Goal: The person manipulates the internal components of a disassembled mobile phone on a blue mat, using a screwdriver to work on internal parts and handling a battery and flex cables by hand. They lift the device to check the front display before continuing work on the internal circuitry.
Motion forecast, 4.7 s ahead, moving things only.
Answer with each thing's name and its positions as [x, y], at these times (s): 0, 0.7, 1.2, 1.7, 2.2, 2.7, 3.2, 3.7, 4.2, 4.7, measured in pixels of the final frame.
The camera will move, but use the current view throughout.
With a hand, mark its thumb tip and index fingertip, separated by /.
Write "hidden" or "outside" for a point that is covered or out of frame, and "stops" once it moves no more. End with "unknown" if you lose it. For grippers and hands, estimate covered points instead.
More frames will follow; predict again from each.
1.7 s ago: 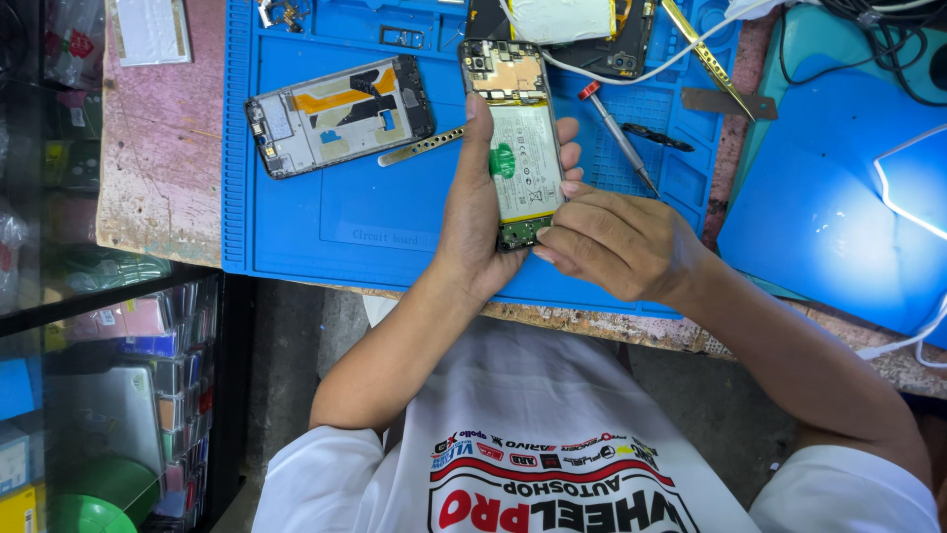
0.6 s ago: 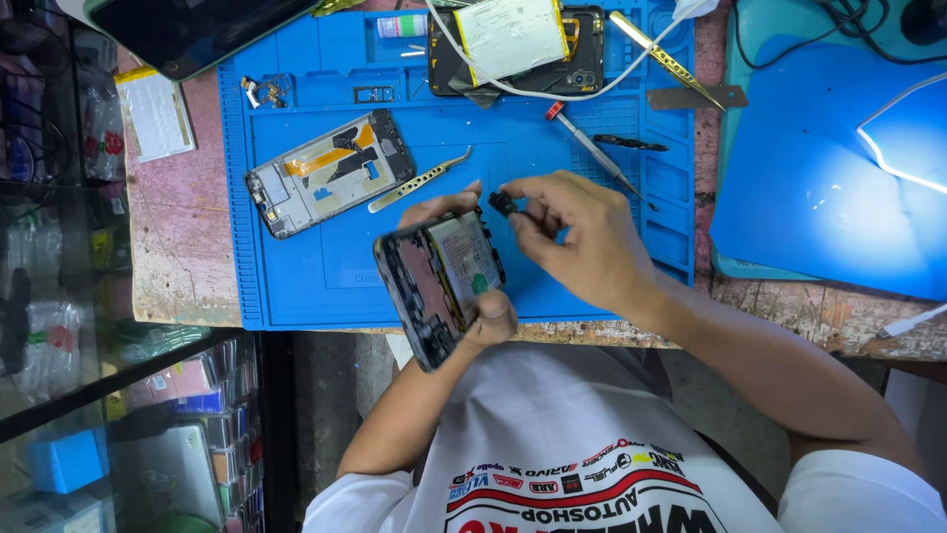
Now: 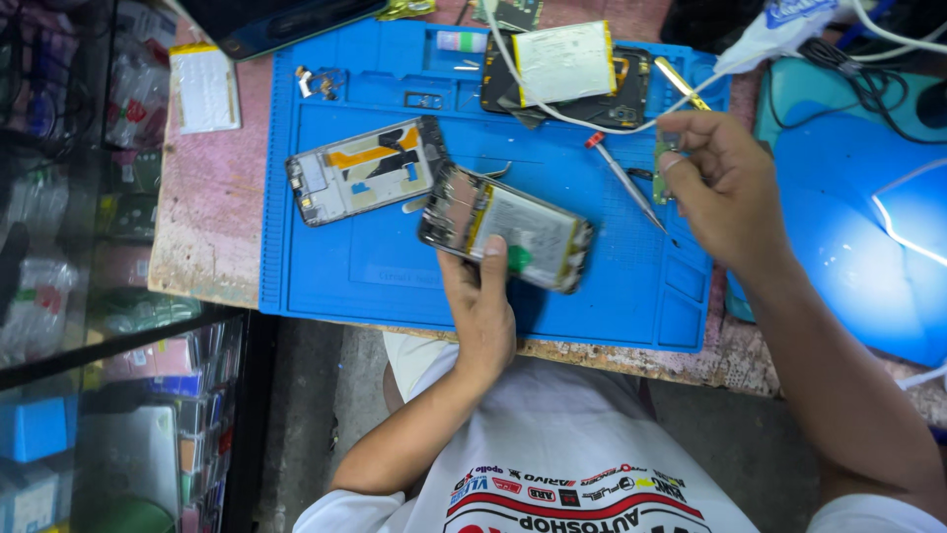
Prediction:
opened phone with white battery: [507, 230] [514, 260] stops
phone frame with orange flex cable: [367, 170] [367, 170] [400, 155] [525, 55] [454, 119] [466, 137] [466, 142] [467, 141] [343, 158] [321, 155]
small green circuit board: [664, 166] [380, 54] [386, 44] stops
flat black plastic cover piece: [434, 147] [434, 147] [442, 141] [565, 149] [480, 208] [481, 224] [486, 228] [487, 233] [475, 72] [417, 131]
left hand: [496, 247]/[473, 209] [449, 283]/[406, 221] [392, 208]/[365, 122] [430, 138]/[339, 56] [378, 93]/[483, 90] [398, 108]/[496, 118] [407, 112]/[496, 129] [426, 118]/[509, 159] [268, 167]/[376, 116] [245, 174]/[360, 120]
right hand: [667, 159]/[665, 123] [382, 37]/[381, 7] [444, 82]/[442, 74] [571, 101]/[558, 98] [513, 221]/[500, 202] [503, 226]/[491, 200] [510, 241]/[500, 217] [504, 221]/[504, 206] [485, 74]/[485, 57] [423, 250]/[417, 215]

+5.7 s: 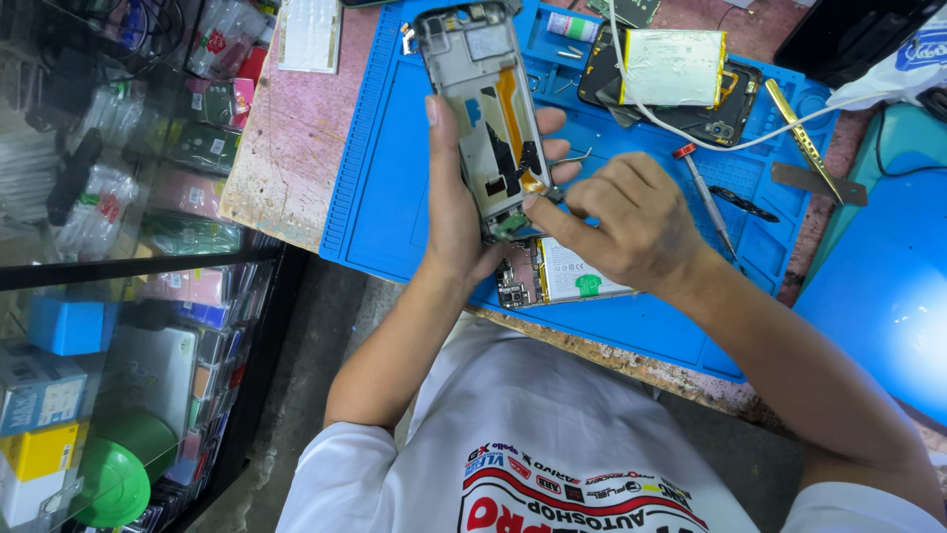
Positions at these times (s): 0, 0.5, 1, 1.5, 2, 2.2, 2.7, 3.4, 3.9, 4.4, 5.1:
opened phone with white battery: [570, 275] [570, 275] [570, 275] [570, 275] [570, 275] [570, 275] [592, 269] [582, 273] [578, 269] [590, 266] [592, 270]
phone frame with orange flex cable: [485, 121] [501, 239] [428, 163] [401, 112] [413, 109] [434, 115] stops
small green circuit board: [512, 224] [553, 198] [653, 144] [687, 241] [705, 262] [710, 259] [641, 272] [639, 277] stops
left hand: [423, 110]/[528, 96] [575, 280]/[528, 151] [446, 208]/[421, 110] [387, 124]/[367, 106] [371, 149]/[373, 127] [372, 181]/[399, 168] [582, 314]/[597, 228] [575, 316]/[586, 218] [573, 312]/[583, 215] [595, 315]/[620, 263] [608, 318]/[629, 277]
right hand: [548, 218]/[527, 204] [563, 192]/[575, 151] [652, 138]/[674, 96] [688, 259]/[697, 234] [690, 299]/[698, 255] [692, 295]/[709, 248] [646, 315]/[649, 265] [648, 316]/[637, 274] [644, 308]/[634, 265] [637, 333]/[633, 299] [641, 298]/[635, 257]

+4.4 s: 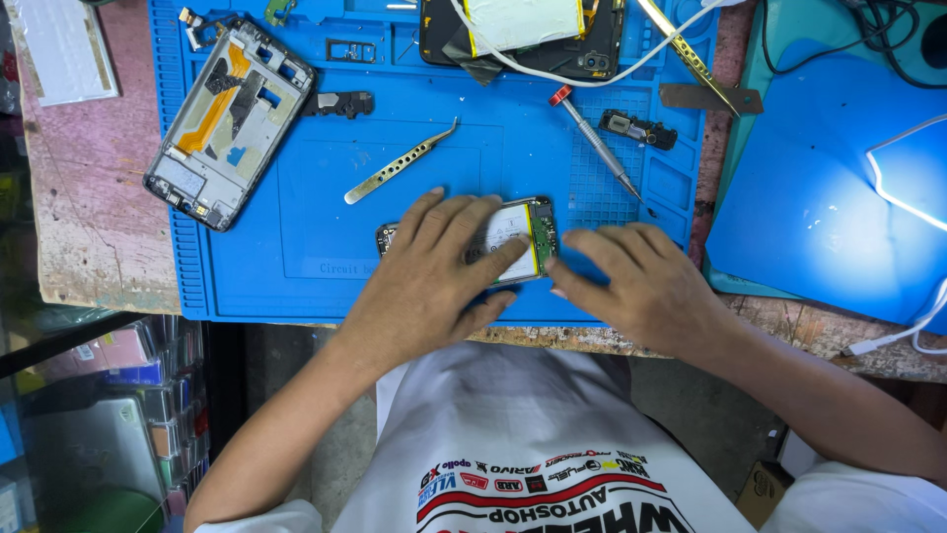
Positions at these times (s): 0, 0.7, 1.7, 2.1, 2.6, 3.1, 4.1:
opened phone with white battery: [496, 244] [501, 244] [477, 253] stops
curved perforated metal tweezers: [401, 163] [401, 163] [417, 160] [414, 167] [445, 187] [491, 201] [472, 190]
left hand: [512, 300]/[523, 238] [528, 298]/[538, 248] [393, 190]/[383, 160] [404, 183]/[403, 148] [424, 205]/[433, 174] [472, 212]/[496, 182] [466, 200]/[498, 179]
right hand: [564, 299]/[551, 267] [559, 263]/[542, 220] [590, 240]/[584, 199] [568, 242]/[541, 216] [574, 257]/[546, 223] [555, 215]/[557, 201] [572, 233]/[536, 217]

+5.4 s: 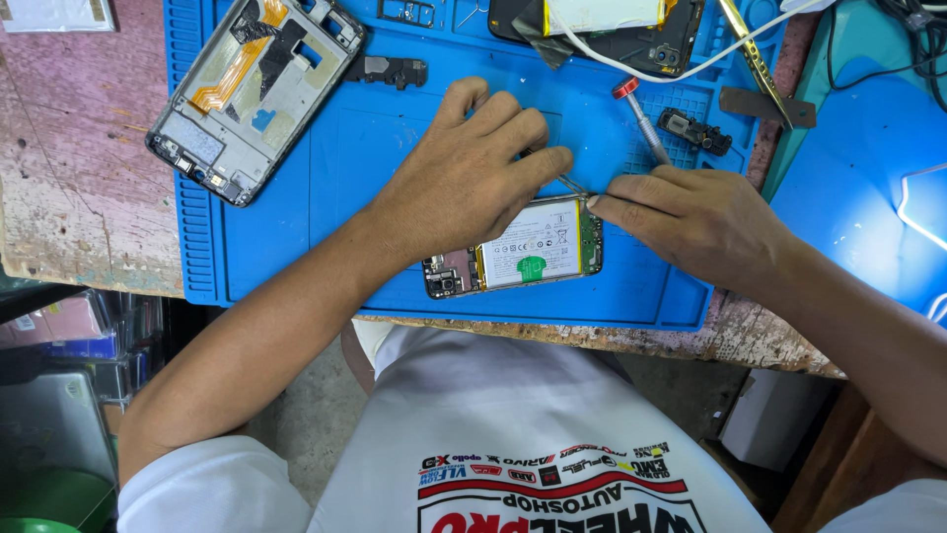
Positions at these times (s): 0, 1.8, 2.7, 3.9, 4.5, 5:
opened phone with white battery: [513, 247] [513, 247] [570, 194] [587, 192] [564, 188] [560, 194]
curved perforated metal tweezers: [556, 173] [458, 157] [514, 159] stops
white charging cable: [906, 218] [906, 218] [800, 240] [799, 216] [812, 238] [813, 232]
left hand: [535, 180]/[561, 160] [402, 166]/[398, 142] [590, 247]/[628, 190] [598, 253]/[647, 206] [585, 249]/[628, 203] [586, 253]/[625, 208]
right hand: [630, 227]/[601, 201] outside [654, 209]/[659, 187] [673, 216]/[677, 195] [656, 219]/[660, 194] [655, 225]/[659, 201]

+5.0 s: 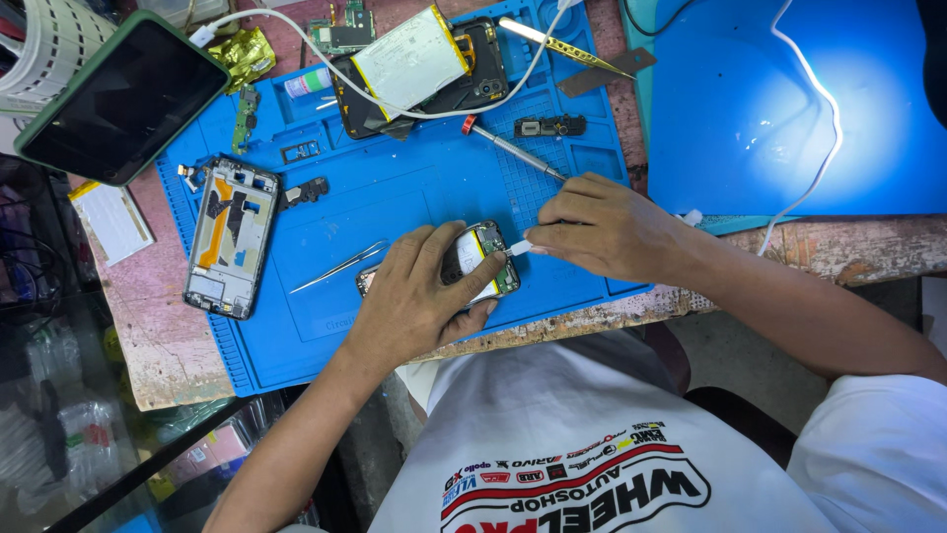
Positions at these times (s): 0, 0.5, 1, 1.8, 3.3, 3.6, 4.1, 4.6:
opened phone with white battery: [465, 264] [469, 249] [473, 246] [477, 230] [453, 216] [413, 192] [429, 159] [428, 157]
white charging cable: [806, 192] [827, 176] [834, 170] [828, 165] [806, 143] [807, 108] [817, 90] [818, 92]
left hand: [493, 303]/[502, 258] [497, 292]/[510, 244] [502, 286]/[512, 238] [511, 274]/[520, 222] [476, 259]/[443, 208] [383, 233]/[370, 203] [386, 195]/[355, 161] [379, 197]/[352, 160]
right hand: [545, 260]/[531, 242] [548, 246]/[537, 229] [550, 245]/[541, 224] [544, 237]/[532, 206] [516, 212]/[492, 197] [488, 183]/[470, 156] [504, 143]/[487, 103] [498, 136]/[477, 93]

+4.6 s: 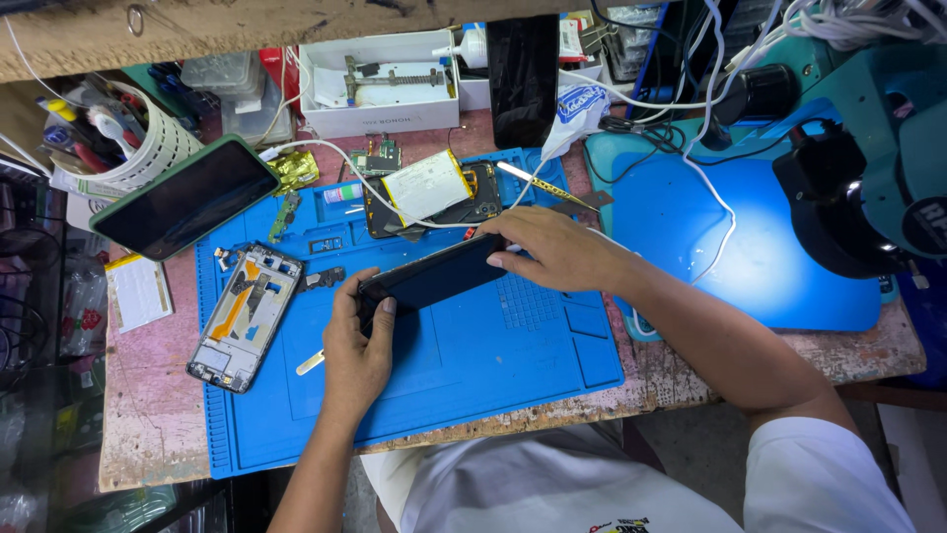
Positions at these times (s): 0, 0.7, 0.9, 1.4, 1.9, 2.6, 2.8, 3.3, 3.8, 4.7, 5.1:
white charging cable: [721, 252] [703, 264] [693, 267] [699, 263] [700, 262] [712, 256] [713, 258] [721, 255] stops
left hand: [390, 303]/[373, 271] [383, 309]/[364, 270] [380, 310]/[351, 265] [382, 305]/[317, 257] [386, 308]/[355, 264] [366, 300]/[380, 285] stops
right hand: [492, 263]/[478, 232] [488, 273]/[471, 239] [487, 276]/[470, 238] [492, 279]/[470, 234] stops

